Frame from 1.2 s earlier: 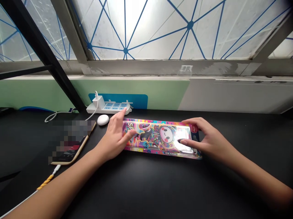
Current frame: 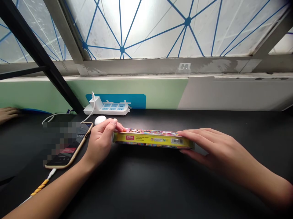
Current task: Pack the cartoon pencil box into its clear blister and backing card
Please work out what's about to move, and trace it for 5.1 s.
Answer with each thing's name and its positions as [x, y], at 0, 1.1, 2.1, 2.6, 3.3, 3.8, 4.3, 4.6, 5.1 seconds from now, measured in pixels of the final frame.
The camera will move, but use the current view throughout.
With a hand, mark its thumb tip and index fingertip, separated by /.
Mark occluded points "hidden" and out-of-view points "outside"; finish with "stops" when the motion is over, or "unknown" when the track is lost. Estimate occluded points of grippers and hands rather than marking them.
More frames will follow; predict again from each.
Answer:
cartoon pencil box: [152, 140] hidden hidden [142, 134] [142, 134] [138, 133] [134, 132] [146, 127] [146, 127]
clear plastic blister: [154, 140] hidden hidden [141, 135] [145, 135] [142, 134] [138, 133] [149, 127] [151, 127]
colorful printed backing card: [154, 132] [157, 136] [168, 137] [197, 139] [210, 141] [208, 139] [225, 139] [194, 163] [159, 158]
left hand: [116, 119]/[122, 132] [122, 122]/[124, 125] [126, 127]/[125, 117] [118, 122]/[116, 115] [136, 134]/[136, 122] [138, 138]/[140, 126] [134, 136]/[136, 125] [132, 126]/[137, 116] [134, 141]/[134, 123]
right hand: [187, 148]/[178, 135] [181, 148]/[164, 136] [133, 160]/[127, 137] [171, 149]/[160, 134] [187, 142]/[171, 135] [189, 141]/[170, 135] [202, 136]/[182, 127] [179, 180]/[153, 163] [124, 186]/[119, 161]

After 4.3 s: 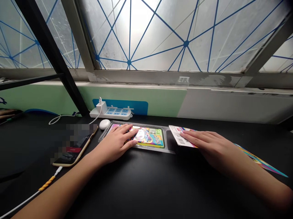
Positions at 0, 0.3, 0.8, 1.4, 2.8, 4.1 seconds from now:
cartoon pencil box: [136, 136] [148, 131] [148, 132] [149, 133] [145, 132] [149, 135]
clear plastic blister: [140, 137] [151, 132] [152, 133] [152, 133] [150, 133] [151, 136]
colorful printed backing card: [220, 147] [189, 167] [154, 163] [153, 161] [149, 157] [152, 160]
left hand: [136, 140]/[138, 130] [136, 130]/[140, 121] [135, 145]/[136, 128] [134, 142]/[135, 129] [128, 139]/[133, 129] [127, 142]/[137, 130]
right hand: [198, 143]/[180, 134] [176, 181]/[153, 164] [125, 186]/[121, 163] [126, 179]/[126, 166] [129, 187]/[124, 157] [161, 134]/[163, 131]

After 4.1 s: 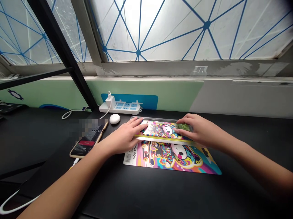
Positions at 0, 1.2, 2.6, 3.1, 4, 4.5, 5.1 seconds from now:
cartoon pencil box: [161, 130] [169, 129] [176, 167] [182, 177] [175, 165] [172, 164] [168, 160]
left hand: [139, 137]/[149, 125] [143, 130]/[150, 120] [143, 182]/[134, 138] [143, 188]/[133, 138] [143, 164]/[141, 155] [146, 175]/[137, 141] [143, 180]/[133, 136]
right hand: [176, 129]/[176, 126] [195, 134]/[191, 124] [210, 192]/[201, 159] [218, 153]/[210, 159] [207, 164]/[203, 165] [203, 159]/[203, 154] [162, 154]/[160, 148]

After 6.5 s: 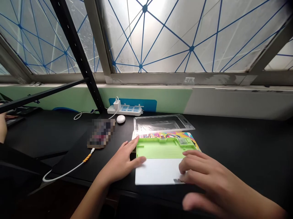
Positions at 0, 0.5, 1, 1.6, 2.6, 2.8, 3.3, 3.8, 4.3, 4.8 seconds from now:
cartoon pencil box: [166, 152] [165, 153] [166, 148] [163, 121] [150, 120] [150, 121] [148, 122] [151, 133] [153, 134] [154, 135]
clear plastic blister: [162, 124] [162, 124] [162, 124] hidden [153, 120] [154, 120] [153, 121] [155, 132] [157, 134] [158, 134]
colorful printed backing card: [166, 136] [166, 136] [166, 136] [166, 136] [165, 138] [169, 146] [173, 153] [193, 143] [206, 140] [208, 139]
left hand: [142, 154]/[138, 138] [136, 148]/[137, 134] [147, 159]/[137, 129] [149, 127]/[143, 113] [141, 128]/[141, 120] [147, 131]/[144, 118] [146, 125]/[144, 121] [151, 129]/[147, 127] [149, 132]/[150, 126] [150, 132]/[150, 126]
right hand: [182, 194]/[183, 182] [200, 166]/[191, 145] [199, 161]/[195, 141] [182, 126]/[179, 117] [172, 170]/[162, 148] [172, 154]/[170, 147] [176, 141]/[181, 143] [189, 128]/[193, 131] [194, 130]/[196, 133] [189, 129]/[193, 133]

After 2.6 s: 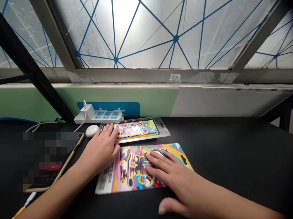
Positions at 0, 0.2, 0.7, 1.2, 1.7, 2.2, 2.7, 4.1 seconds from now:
cartoon pencil box: [130, 130] [131, 131] [128, 132] [131, 150] [134, 151] [135, 152] [135, 155] hidden
clear plastic blister: [134, 131] [134, 131] [133, 133] [134, 150] [138, 153] [139, 153] [140, 156] hidden
colorful printed backing card: [146, 167] [152, 180] [158, 193] [185, 162] [199, 156] [203, 156] [200, 161] [155, 158]
left hand: [119, 143]/[119, 130] [127, 145]/[123, 127] [125, 138]/[123, 131] [129, 145]/[126, 141] [128, 149]/[130, 138] [128, 150]/[130, 138] [134, 153]/[134, 141] [107, 129]/[121, 123]
right hand: outside/[146, 172] [158, 184]/[156, 170] [163, 160]/[170, 161] [178, 138]/[182, 139] [183, 139]/[185, 142] [178, 139]/[182, 142] [176, 139]/[182, 144] [130, 146]/[132, 134]

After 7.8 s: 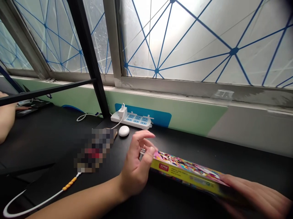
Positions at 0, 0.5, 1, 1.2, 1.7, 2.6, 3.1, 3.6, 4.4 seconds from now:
cartoon pencil box: hidden hidden hidden hidden hidden [165, 173] [166, 172] [178, 174] [175, 170]
clear plastic blister: hidden hidden hidden hidden hidden [165, 180] [166, 179] [179, 177] [176, 171]
colorful printed backing card: [192, 167] [195, 177] [195, 179] [194, 179] [203, 185] [233, 192] [240, 196] [258, 202] [246, 188]
left hand: [151, 146]/[154, 139] [161, 158]/[168, 151] [167, 195]/[167, 152] [164, 199]/[167, 151] [165, 202]/[168, 152] [175, 207]/[174, 160] [175, 207]/[175, 162] [174, 207]/[175, 163] [180, 199]/[175, 160]

